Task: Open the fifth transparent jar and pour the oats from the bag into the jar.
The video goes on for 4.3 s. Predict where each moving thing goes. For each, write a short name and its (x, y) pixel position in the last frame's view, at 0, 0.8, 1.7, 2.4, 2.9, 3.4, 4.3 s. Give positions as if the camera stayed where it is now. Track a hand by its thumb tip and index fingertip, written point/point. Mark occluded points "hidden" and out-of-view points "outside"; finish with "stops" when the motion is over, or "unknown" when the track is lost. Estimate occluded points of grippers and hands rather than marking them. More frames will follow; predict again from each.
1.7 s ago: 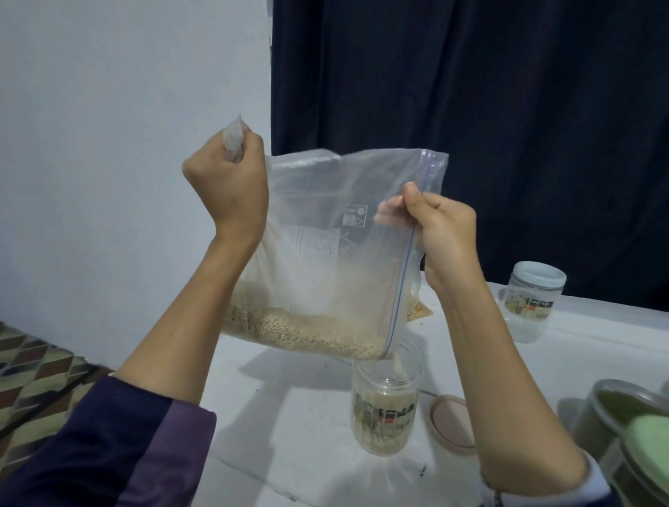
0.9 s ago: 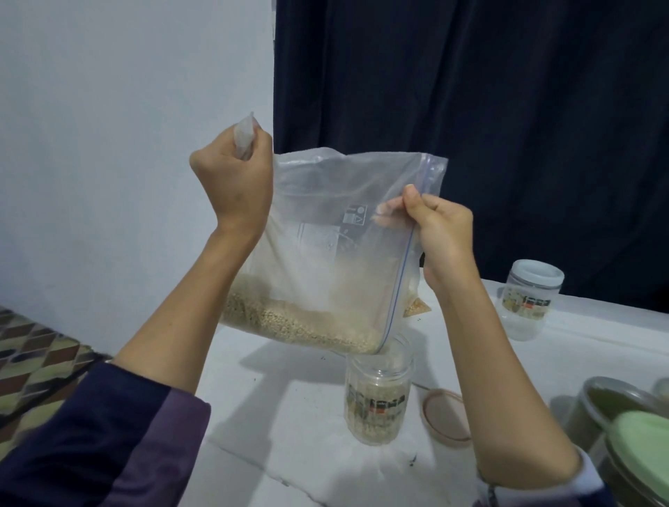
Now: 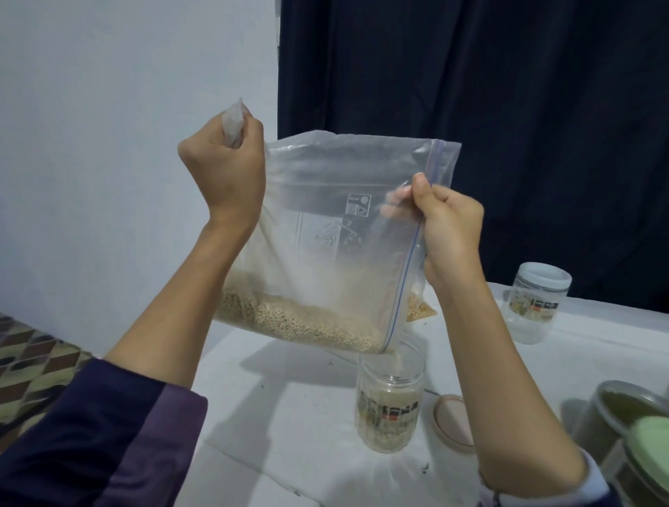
left hand: (244, 108)/(226, 151) (253, 105)/(235, 143) (253, 101)/(236, 142) (253, 106)/(235, 146) (256, 105)/(238, 145) (241, 108)/(224, 149) (233, 120)/(213, 159)
right hand: (413, 179)/(396, 197) (417, 183)/(399, 199) (413, 184)/(395, 199) (407, 183)/(389, 200) (412, 183)/(395, 199) (412, 180)/(394, 197) (400, 183)/(382, 201)

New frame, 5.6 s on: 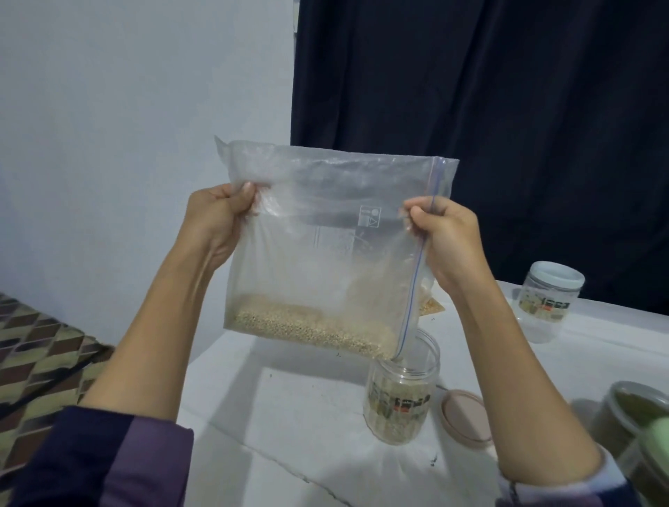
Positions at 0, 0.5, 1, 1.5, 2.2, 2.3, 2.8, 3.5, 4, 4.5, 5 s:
clear zip bag of oats: (331, 247) (336, 246) (333, 246) (336, 238) (352, 236) (351, 238) (351, 236) (354, 236) (357, 238) (355, 238) (350, 245)
left hand: (255, 187)/(270, 195) (256, 178)/(269, 189) (258, 181)/(271, 186) (243, 147)/(256, 180) (271, 139)/(277, 180) (270, 139)/(277, 181) (265, 140)/(274, 181) (272, 137)/(279, 181) (279, 135)/(285, 179) stops
right hand: (412, 214)/(404, 207) (417, 213)/(411, 205) (417, 212)/(410, 201) (421, 201)/(411, 193) (425, 199)/(417, 190) (419, 200)/(413, 192) (421, 206)/(417, 196) (423, 207)/(419, 199) (428, 208)/(423, 200) (432, 209)/(423, 201) (424, 211)/(417, 204)

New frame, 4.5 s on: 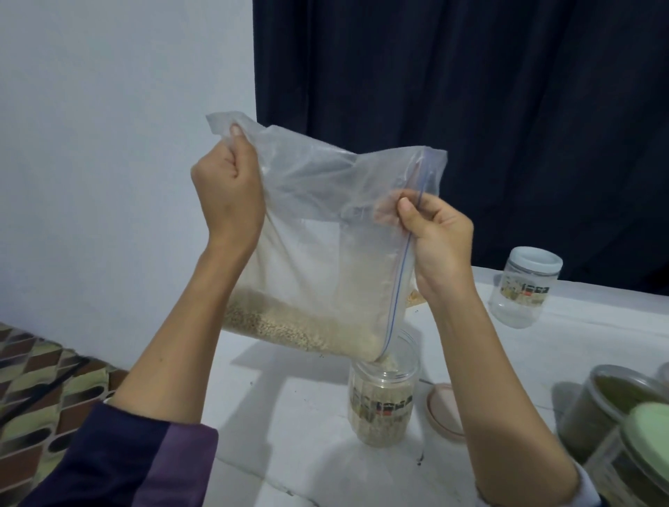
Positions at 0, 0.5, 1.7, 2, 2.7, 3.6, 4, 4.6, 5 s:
clear zip bag of oats: (322, 239) (316, 248) (320, 246) (324, 244) (326, 245) (314, 241) (309, 241) (310, 244) (308, 252)
left hand: (232, 129)/(238, 178) (227, 129)/(234, 177) (233, 132)/(238, 181) (232, 126)/(237, 178) (244, 117)/(247, 170) (226, 117)/(229, 171) (206, 120)/(211, 173) (207, 125)/(212, 178) (215, 126)/(219, 179)
right hand: (403, 203)/(392, 196) (394, 206)/(386, 199) (394, 202)/(387, 193) (402, 197)/(396, 189) (404, 204)/(397, 195) (397, 195)/(388, 185) (391, 187)/(383, 179) (394, 197)/(385, 189) (390, 202)/(382, 192)

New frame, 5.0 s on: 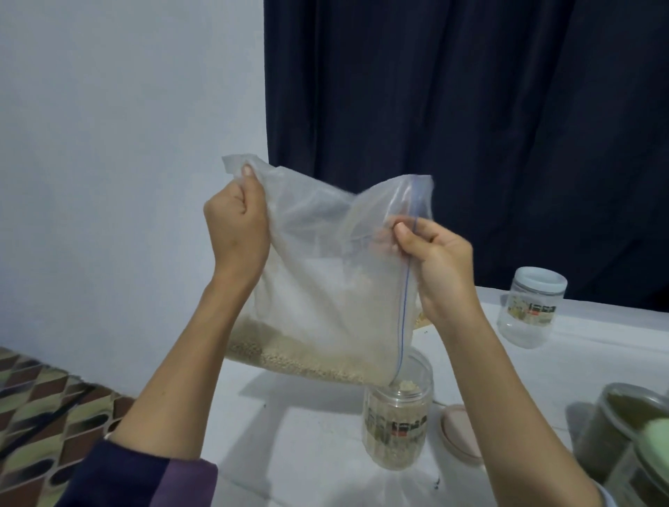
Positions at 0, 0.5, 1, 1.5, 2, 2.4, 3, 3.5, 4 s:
clear zip bag of oats: (326, 276) (329, 271) (338, 270) (336, 269) (326, 269) (330, 261) (336, 258) (337, 262) (345, 258)
left hand: (244, 166)/(249, 213) (245, 167)/(250, 212) (261, 163)/(262, 209) (262, 162)/(265, 207) (246, 163)/(250, 208) (241, 166)/(249, 209) (255, 163)/(255, 206) (257, 166)/(254, 206) (262, 151)/(260, 194)
right hand: (400, 229)/(393, 220) (403, 229)/(397, 220) (417, 225)/(411, 217) (412, 226)/(405, 219) (401, 225)/(393, 220) (413, 222)/(404, 215) (417, 221)/(410, 213) (415, 223)/(409, 215) (430, 229)/(422, 221)

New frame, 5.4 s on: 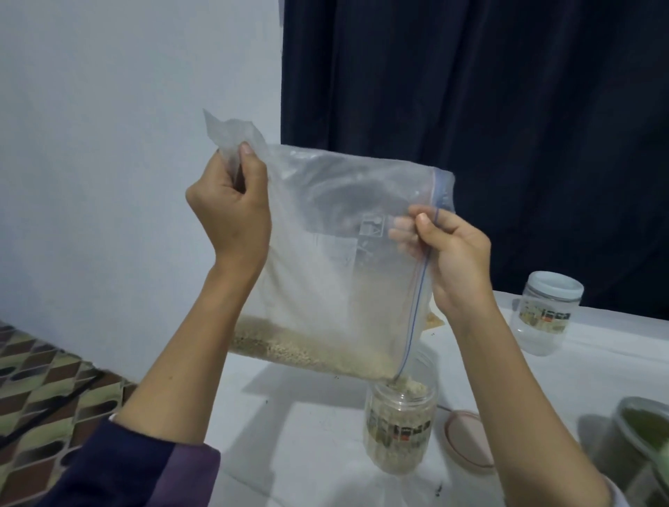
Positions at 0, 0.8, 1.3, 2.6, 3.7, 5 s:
left hand: (243, 144)/(239, 193) (235, 146)/(234, 194) (241, 145)/(237, 192) (268, 144)/(261, 185) (245, 147)/(243, 188) (254, 151)/(267, 171)
right hand: (422, 217)/(413, 209) (414, 214)/(406, 207) (414, 220)/(405, 214) (435, 233)/(430, 223) (430, 223)/(424, 213) (438, 232)/(434, 220)

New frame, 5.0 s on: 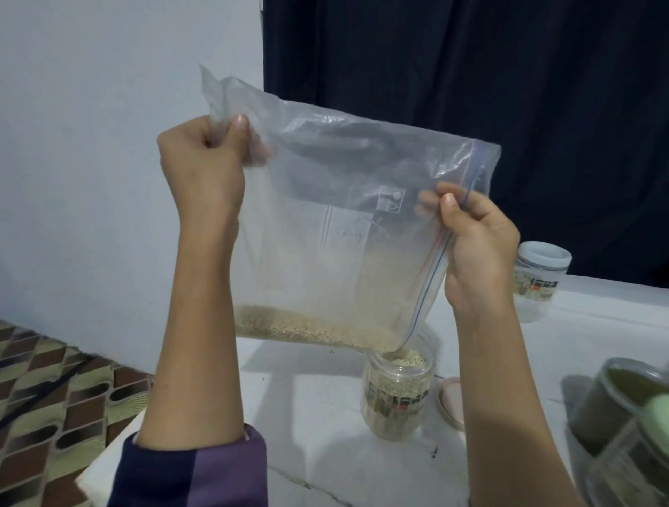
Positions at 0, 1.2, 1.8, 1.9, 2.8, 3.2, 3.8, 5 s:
left hand: (239, 114)/(255, 137) (238, 109)/(249, 139) (239, 99)/(243, 138) (236, 96)/(239, 136) (239, 87)/(243, 129) (237, 89)/(243, 126) (240, 77)/(239, 120) (245, 82)/(251, 121)

